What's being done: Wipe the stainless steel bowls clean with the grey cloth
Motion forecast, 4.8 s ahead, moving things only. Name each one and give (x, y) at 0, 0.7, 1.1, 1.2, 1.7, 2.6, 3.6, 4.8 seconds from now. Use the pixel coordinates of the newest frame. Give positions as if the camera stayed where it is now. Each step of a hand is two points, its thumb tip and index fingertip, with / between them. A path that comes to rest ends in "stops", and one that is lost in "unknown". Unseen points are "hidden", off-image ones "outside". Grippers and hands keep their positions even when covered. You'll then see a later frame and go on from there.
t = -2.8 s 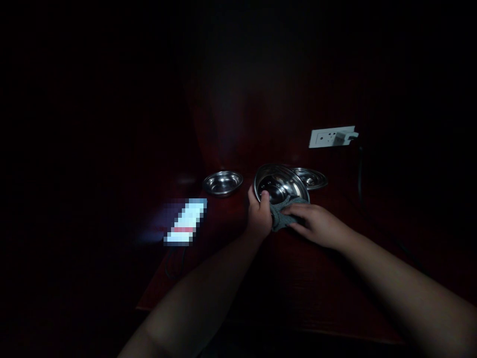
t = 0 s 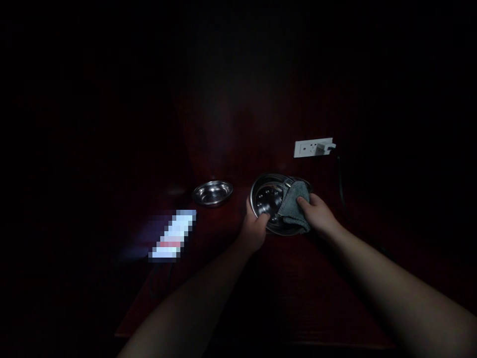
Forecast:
large stainless steel bowl: (279, 204) (275, 203) (279, 208) (279, 208) (283, 211) (280, 205) (287, 214) (284, 208)
left hand: (269, 213)/(257, 192) (268, 216)/(253, 186) (270, 219)/(259, 191) (269, 220)/(259, 191) (270, 222)/(262, 192) (271, 219)/(258, 189) (274, 227)/(267, 193) (273, 225)/(260, 190)

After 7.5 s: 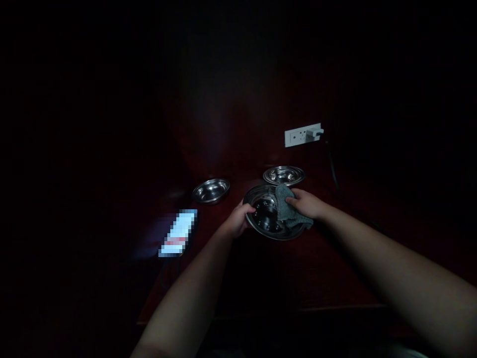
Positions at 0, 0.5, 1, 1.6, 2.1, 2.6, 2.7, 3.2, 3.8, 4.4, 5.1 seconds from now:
large stainless steel bowl: (276, 212) (274, 203) (275, 208) (282, 220) (276, 205) (276, 205) (276, 205) (279, 208) (280, 213) stops
grey cloth: (291, 209) (289, 203) (290, 205) (291, 210) (290, 200) (290, 200) (290, 199) (291, 202) stops
left hand: (255, 209)/(258, 198) (262, 206)/(254, 191) (257, 209)/(256, 194) (259, 208)/(266, 213) (262, 202)/(256, 190) (262, 203)/(257, 189) (260, 201)/(256, 188) (256, 204)/(259, 193) (259, 205)/(264, 198) stops

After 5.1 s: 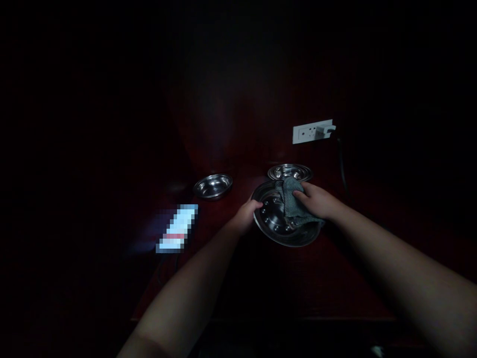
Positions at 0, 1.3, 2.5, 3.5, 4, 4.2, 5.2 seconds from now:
large stainless steel bowl: (286, 213) (284, 203) (282, 199) (288, 216) (282, 197) stops
grey cloth: (297, 203) (298, 194) (296, 193) (297, 203) (298, 194) stops
left hand: (262, 204)/(268, 198) (268, 200)/(262, 181) (271, 201)/(260, 180) (265, 213)/(268, 196) (272, 209)/(260, 182) (268, 210)/(259, 183) (269, 202)/(256, 180)

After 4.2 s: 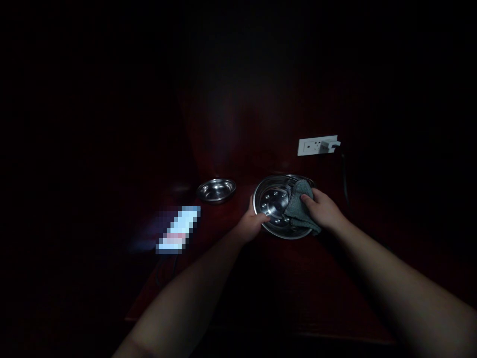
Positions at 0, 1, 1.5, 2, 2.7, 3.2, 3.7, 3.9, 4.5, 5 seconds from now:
left hand: (271, 220)/(263, 192) (272, 212)/(261, 188) (264, 216)/(261, 190) (266, 207)/(264, 195) (271, 210)/(262, 190) (270, 212)/(262, 190) (271, 219)/(268, 194) (270, 218)/(267, 196) (273, 211)/(264, 192) (273, 212)/(266, 194)

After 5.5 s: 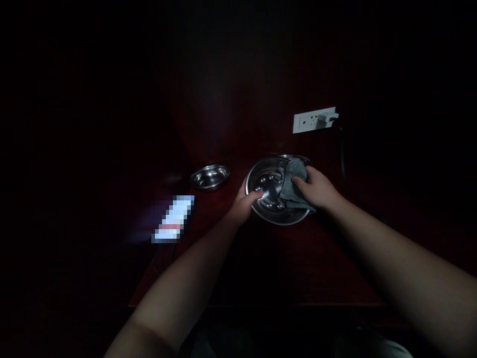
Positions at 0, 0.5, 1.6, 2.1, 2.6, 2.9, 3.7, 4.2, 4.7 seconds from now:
left hand: (262, 193)/(258, 176) (262, 195)/(260, 180) (259, 195)/(260, 184) (260, 194)/(261, 187) (259, 193)/(262, 187) (260, 194)/(263, 189) (260, 194)/(262, 189) (261, 195)/(263, 189) (262, 187)/(251, 167)

